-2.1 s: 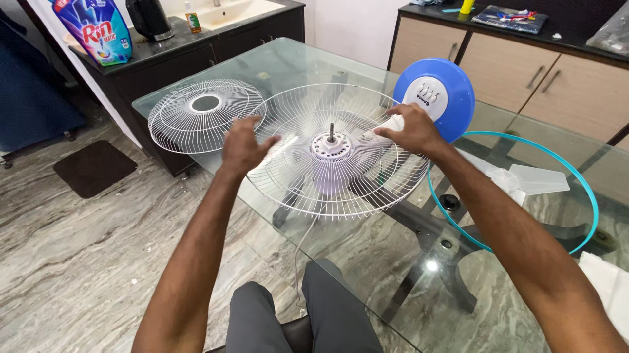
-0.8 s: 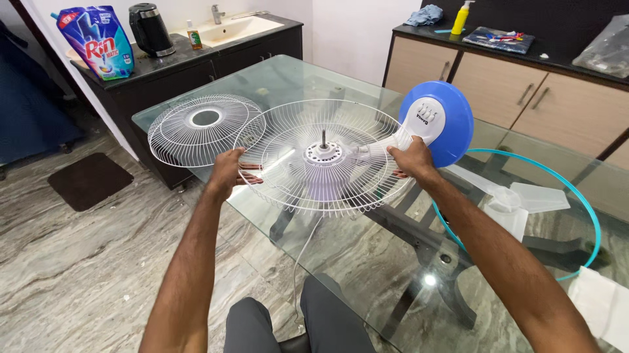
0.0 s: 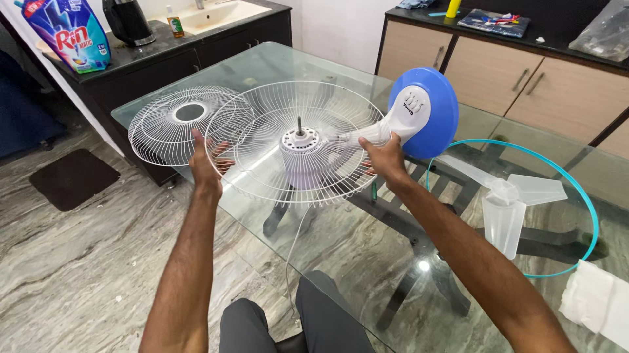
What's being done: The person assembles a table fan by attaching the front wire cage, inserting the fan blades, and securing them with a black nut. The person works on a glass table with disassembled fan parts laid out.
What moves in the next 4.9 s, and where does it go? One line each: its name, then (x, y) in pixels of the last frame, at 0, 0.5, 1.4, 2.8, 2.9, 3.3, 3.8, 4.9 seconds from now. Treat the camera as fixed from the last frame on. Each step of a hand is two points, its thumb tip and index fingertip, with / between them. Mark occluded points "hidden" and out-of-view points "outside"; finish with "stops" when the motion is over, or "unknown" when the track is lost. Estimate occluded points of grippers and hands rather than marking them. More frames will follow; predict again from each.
table fan body with blue base and rear cage: (316, 145) (316, 144) (317, 147) (305, 158) (308, 156) (324, 155) stops
translucent white fan blade: (505, 192) (505, 192) (505, 192) (505, 192) (505, 192) (505, 192) (518, 192) (369, 103)
left hand: (192, 132)/(210, 139) (245, 170)/(249, 166) (305, 164)/(299, 153) (211, 169)/(218, 171) (216, 173)/(226, 173) (248, 178)/(254, 177) (241, 167)/(222, 176) (334, 190)/(309, 140)
right hand: (361, 140)/(389, 132) (397, 124)/(395, 127) (358, 144)/(358, 132) (420, 189)/(432, 178) (423, 191)/(434, 180) (479, 186)/(518, 181) (491, 200)/(534, 193) (376, 146)/(396, 99)

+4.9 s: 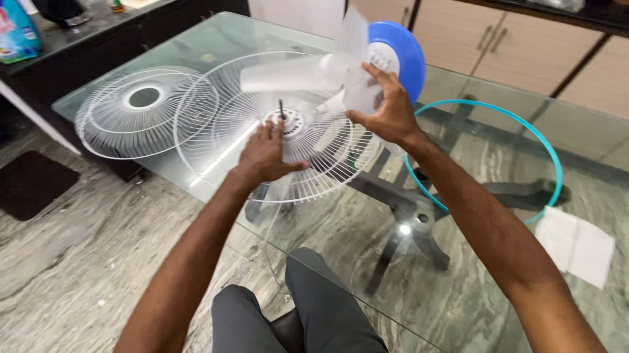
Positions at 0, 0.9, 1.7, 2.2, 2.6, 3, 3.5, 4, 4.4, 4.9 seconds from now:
translucent white fan blade: (336, 69) (273, 86) (269, 89) (271, 98) (274, 108) (274, 108) (283, 112) stops
left hand: (310, 168)/(279, 118) (306, 175)/(288, 131) (305, 174)/(288, 132) (305, 175)/(288, 131) (304, 174)/(287, 132) (304, 174)/(287, 132) (274, 113)/(270, 112) (283, 106)/(281, 101) (279, 104)/(277, 99) (275, 104)/(278, 98)
right hand: (349, 118)/(366, 66) (298, 120)/(293, 85) (298, 125)/(290, 81) (299, 130)/(292, 88) (297, 138)/(292, 97) (297, 140)/(293, 97) (295, 143)/(293, 99) (305, 143)/(305, 101) (368, 114)/(397, 97) (373, 123)/(367, 123)

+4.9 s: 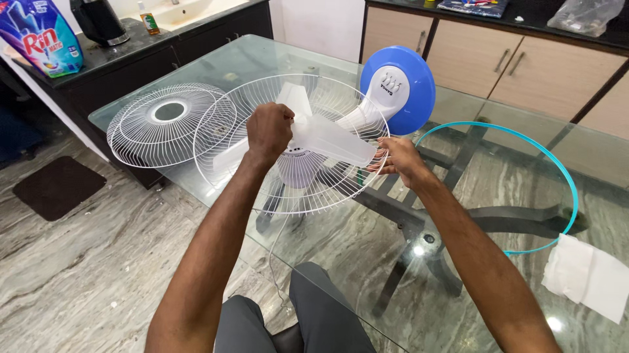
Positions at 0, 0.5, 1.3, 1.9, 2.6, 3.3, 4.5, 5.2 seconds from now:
translucent white fan blade: (299, 127) (302, 127) (309, 131) (308, 131) (311, 133) (307, 129) stops
black nut: hidden hidden (431, 197) (431, 197) (436, 194) (398, 109) (307, 115) (304, 117)
left hand: (289, 121)/(292, 116) (295, 122)/(297, 119) (309, 129)/(302, 122) (301, 130)/(303, 120) (299, 132)/(303, 118) (307, 131)/(291, 112) (316, 139)/(298, 117) (316, 138)/(296, 118)
right hand: (384, 142)/(378, 141) (389, 135)/(386, 143) (415, 159)/(409, 168) (421, 198)/(423, 190) (429, 201)/(435, 190) (404, 112)/(398, 110) (314, 114)/(315, 115) (310, 119)/(311, 111)

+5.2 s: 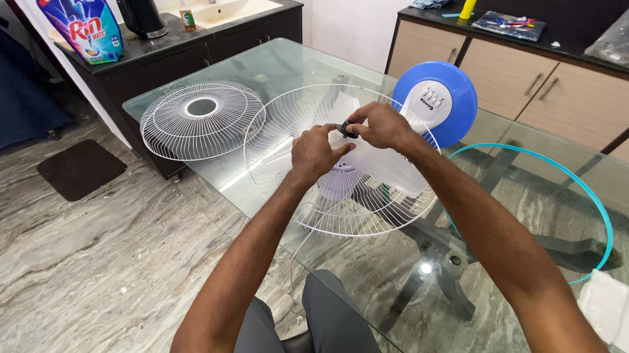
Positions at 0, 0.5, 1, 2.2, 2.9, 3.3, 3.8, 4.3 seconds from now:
right hand: (350, 131)/(351, 123) (348, 134)/(347, 124) (348, 140)/(345, 127) (334, 138)/(357, 127) (334, 135)/(360, 127) (350, 138)/(345, 123) (348, 141)/(353, 129) (343, 141)/(351, 129)

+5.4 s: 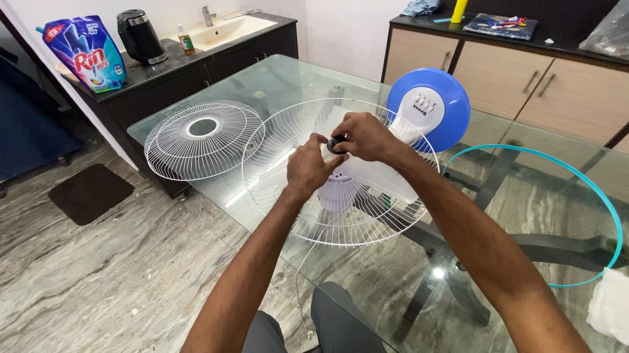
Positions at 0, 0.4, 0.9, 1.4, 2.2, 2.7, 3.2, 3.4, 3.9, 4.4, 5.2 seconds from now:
right hand: (338, 150)/(334, 137) (346, 147)/(331, 139) (339, 150)/(333, 139) (332, 148)/(348, 140) (337, 145)/(343, 137) (342, 144)/(337, 135) (336, 144)/(337, 132) (336, 146)/(338, 137) stops

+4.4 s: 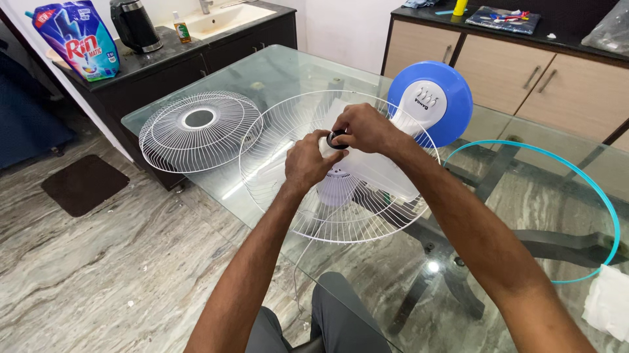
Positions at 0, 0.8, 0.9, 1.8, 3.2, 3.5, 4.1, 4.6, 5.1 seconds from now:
left hand: (348, 156)/(327, 137) (348, 157)/(327, 137) (347, 157)/(326, 136) (344, 155)/(325, 137) (347, 158)/(322, 133) (342, 149)/(322, 129) (331, 143)/(333, 120) (324, 144)/(329, 126) (322, 144)/(328, 121)
right hand: (335, 143)/(337, 133) (334, 141)/(336, 133) (336, 141)/(334, 133) (336, 141)/(333, 131) (335, 141)/(341, 130) (337, 142)/(340, 127) (348, 145)/(347, 132) (342, 146)/(346, 133) (346, 138)/(347, 124)

